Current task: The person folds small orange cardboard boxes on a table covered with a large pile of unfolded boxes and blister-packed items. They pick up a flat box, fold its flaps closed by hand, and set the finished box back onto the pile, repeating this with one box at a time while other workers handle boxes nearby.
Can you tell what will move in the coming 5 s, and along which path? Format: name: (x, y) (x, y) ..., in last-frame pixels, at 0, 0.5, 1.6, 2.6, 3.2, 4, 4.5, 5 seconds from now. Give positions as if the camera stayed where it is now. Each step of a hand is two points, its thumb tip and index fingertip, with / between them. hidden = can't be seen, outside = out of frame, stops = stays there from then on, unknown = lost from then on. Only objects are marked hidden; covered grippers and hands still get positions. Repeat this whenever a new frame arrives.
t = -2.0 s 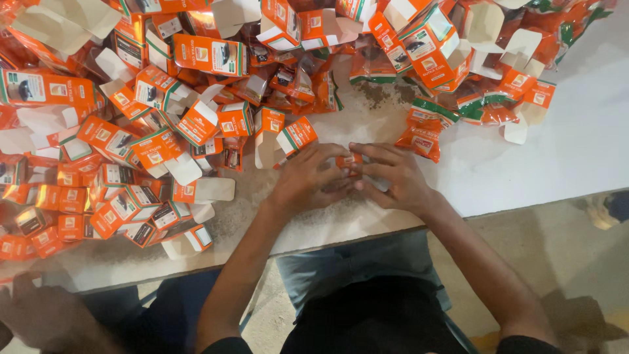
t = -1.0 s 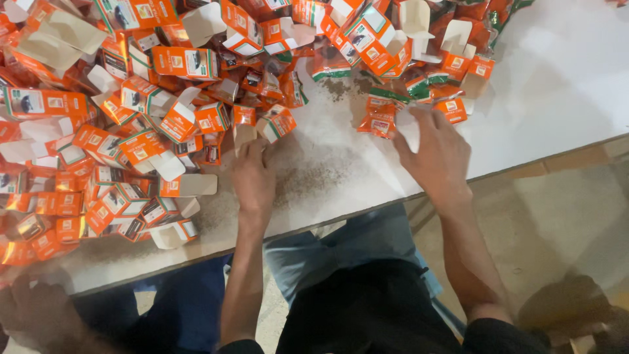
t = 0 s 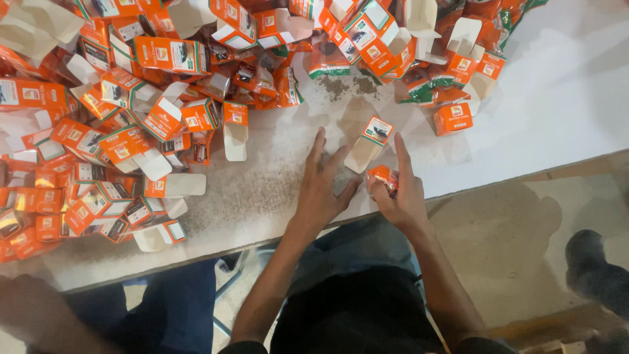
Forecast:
small orange cardboard box: (374, 136) (374, 136) (331, 159) (344, 165) (339, 166) (339, 161) (338, 168) (337, 169)
orange and green plastic packet: (381, 178) (384, 160) (397, 157) (355, 165) (347, 162) hidden hidden hidden
left hand: (356, 181)/(348, 147) (380, 201)/(353, 160) (348, 171)/(336, 146) (359, 188)/(348, 158) (352, 181)/(343, 149) (337, 183)/(339, 159) (331, 184)/(336, 174) (336, 187)/(335, 172)
right hand: (379, 182)/(402, 141) (379, 166)/(382, 127) (401, 172)/(399, 134) (360, 186)/(359, 158) (336, 201)/(346, 162) (343, 185)/(344, 161) (349, 185)/(351, 171) (348, 181)/(346, 168)

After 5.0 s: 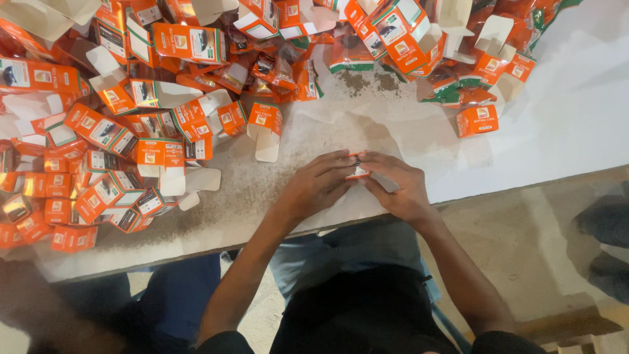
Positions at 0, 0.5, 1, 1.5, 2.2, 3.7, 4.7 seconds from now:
small orange cardboard box: (356, 168) (353, 173) (352, 171) (375, 160) hidden (415, 123) (415, 123)
small orange cardboard box: (264, 120) (264, 120) (264, 120) (264, 120) (315, 168) (319, 180) (322, 180)
orange and green plastic packet: (458, 94) (458, 94) (458, 94) (458, 94) (417, 123) (331, 176) (327, 172)
left hand: (351, 185)/(352, 170) (348, 191)/(349, 183) (346, 190)/(344, 182) (301, 174)/(324, 160) (328, 185)/(311, 143) (345, 192)/(326, 163) (338, 186)/(327, 158)
right hand: (364, 180)/(363, 167) (364, 186)/(358, 176) (361, 184)/(357, 175) (376, 176)/(376, 164) (432, 126)/(452, 116) (335, 193)/(335, 172) (330, 203)/(332, 170)

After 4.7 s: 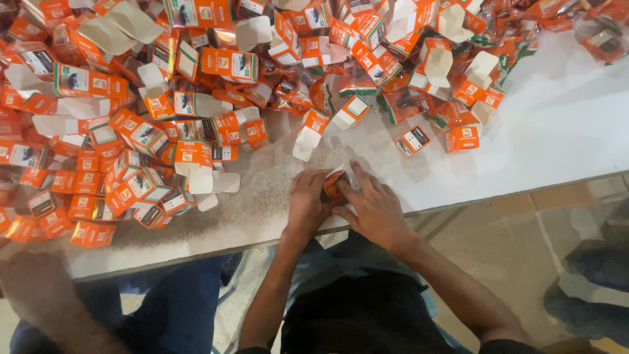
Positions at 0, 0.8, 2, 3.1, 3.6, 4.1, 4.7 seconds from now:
small orange cardboard box: (462, 138) (462, 138) (462, 138) (462, 138) (462, 138) (501, 108) (495, 108)
small orange cardboard box: (334, 185) (331, 186) (339, 185) (337, 190) (407, 178) (436, 154) (472, 123)
small orange cardboard box: (313, 125) (313, 125) (313, 125) (313, 125) (317, 136) (334, 138) (339, 164)
orange and green plastic packet: (450, 115) (450, 115) (450, 115) (450, 115) (450, 115) (458, 115) (439, 151)
left hand: (343, 198)/(334, 171) (333, 201)/(317, 175) (333, 199)/(331, 188) (332, 209)/(329, 203) (314, 141)/(302, 117) (332, 155)/(317, 122) (317, 174)/(324, 169)
right hand: (337, 212)/(339, 181) (330, 213)/(336, 179) (346, 199)/(346, 193) (348, 206)/(345, 200) (405, 192)/(409, 182) (443, 128)/(454, 103) (435, 151)/(434, 142)

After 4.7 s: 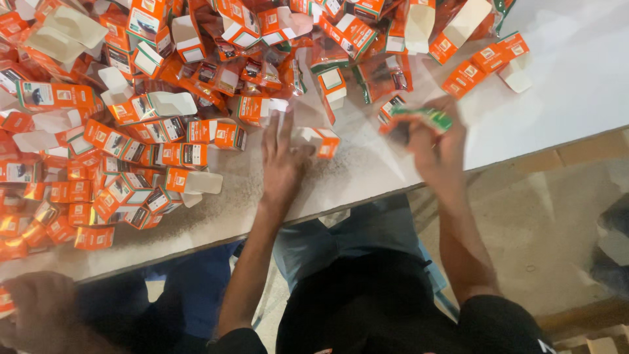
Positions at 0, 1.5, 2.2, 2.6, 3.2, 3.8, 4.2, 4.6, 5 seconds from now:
small orange cardboard box: (322, 143) (329, 157) (335, 169) (330, 170) (334, 176) (332, 176) (331, 172) (329, 169) (327, 165)
orange and green plastic packet: (418, 119) (377, 173) (337, 172) (330, 175) (330, 177) (329, 178) (331, 173) hidden hidden
left hand: (302, 155)/(307, 150) (341, 175)/(321, 139) (345, 191)/(328, 160) (344, 191)/(332, 160) (343, 191)/(327, 162) (335, 194)/(322, 162) (335, 188)/(319, 167) (323, 189)/(324, 168) (324, 179)/(317, 178)
right hand: (415, 119)/(414, 109) (378, 187)/(384, 141) (337, 182)/(340, 162) (340, 188)/(330, 167) (335, 174)/(338, 169) (324, 199)/(332, 170) (334, 197)/(340, 159) (337, 190)/(330, 171) (337, 181)/(331, 170)

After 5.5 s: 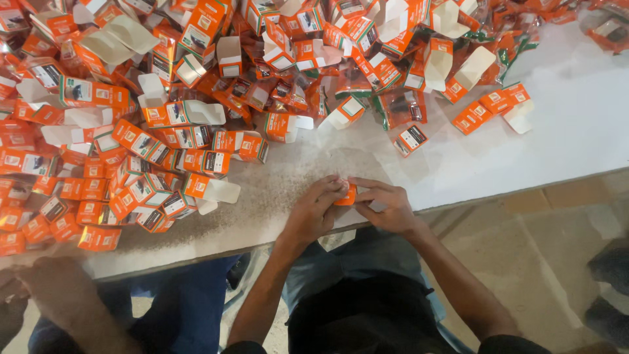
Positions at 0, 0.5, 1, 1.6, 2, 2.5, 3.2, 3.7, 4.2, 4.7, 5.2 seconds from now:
small orange cardboard box: (345, 194) (340, 187) (338, 193) (341, 192) (350, 192) (453, 156) (471, 141) stops
small orange cardboard box: (351, 109) (351, 109) (351, 109) (351, 109) (351, 109) (351, 109) (327, 155) (346, 174) (395, 168) (395, 168) (371, 168)
orange and green plastic packet: (402, 107) (402, 107) (402, 107) (402, 107) (402, 107) (402, 107) (385, 99) (389, 188) (358, 188) (431, 199) (394, 222)
left hand: (336, 204)/(345, 189) (334, 202)/(338, 188) (334, 205)/(336, 199) (342, 211)/(336, 205) (334, 212)/(342, 203) (330, 118)/(334, 96) (318, 188)/(329, 179) (342, 201)/(350, 179) (359, 212)/(350, 166) (389, 206)/(365, 187) (376, 190)/(367, 184)
right hand: (356, 205)/(356, 197) (349, 207)/(347, 194) (349, 208)/(347, 187) (353, 203)/(345, 192) (349, 210)/(347, 201) (445, 175)/(451, 157) (387, 109)/(390, 86) (396, 196)/(397, 177) (372, 202)/(374, 188) (441, 198)/(441, 180) (408, 228)/(399, 205)

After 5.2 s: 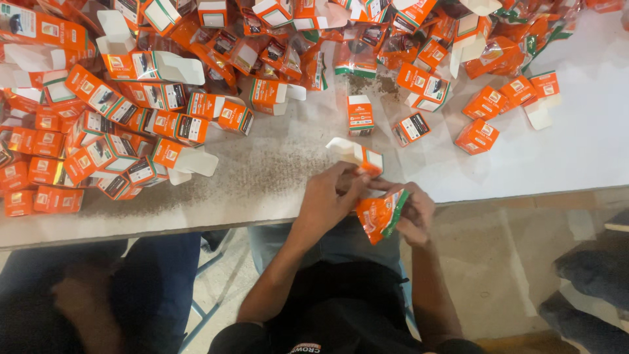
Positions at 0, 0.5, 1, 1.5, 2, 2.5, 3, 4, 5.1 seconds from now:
small orange cardboard box: (364, 158) (341, 170) (347, 176) (347, 181) (344, 181) stops
orange and green plastic packet: (380, 213) (397, 182) (356, 182) (350, 186) (345, 188) (344, 182) (342, 173) hidden hidden
left hand: (366, 178)/(358, 169) (347, 189)/(344, 159) (358, 204)/(344, 147) (352, 206)/(352, 159) (351, 205)/(349, 161) (344, 199)/(341, 157) (340, 191)/(335, 169) (334, 192)/(331, 186) (333, 203)/(334, 198)
right hand: (394, 221)/(388, 195) (406, 190)/(416, 176) (370, 192)/(367, 174) (357, 198)/(366, 183) (337, 213)/(356, 171) (329, 217)/(339, 182) (346, 197)/(350, 173) (345, 192)/(345, 178) (348, 198)/(345, 190)

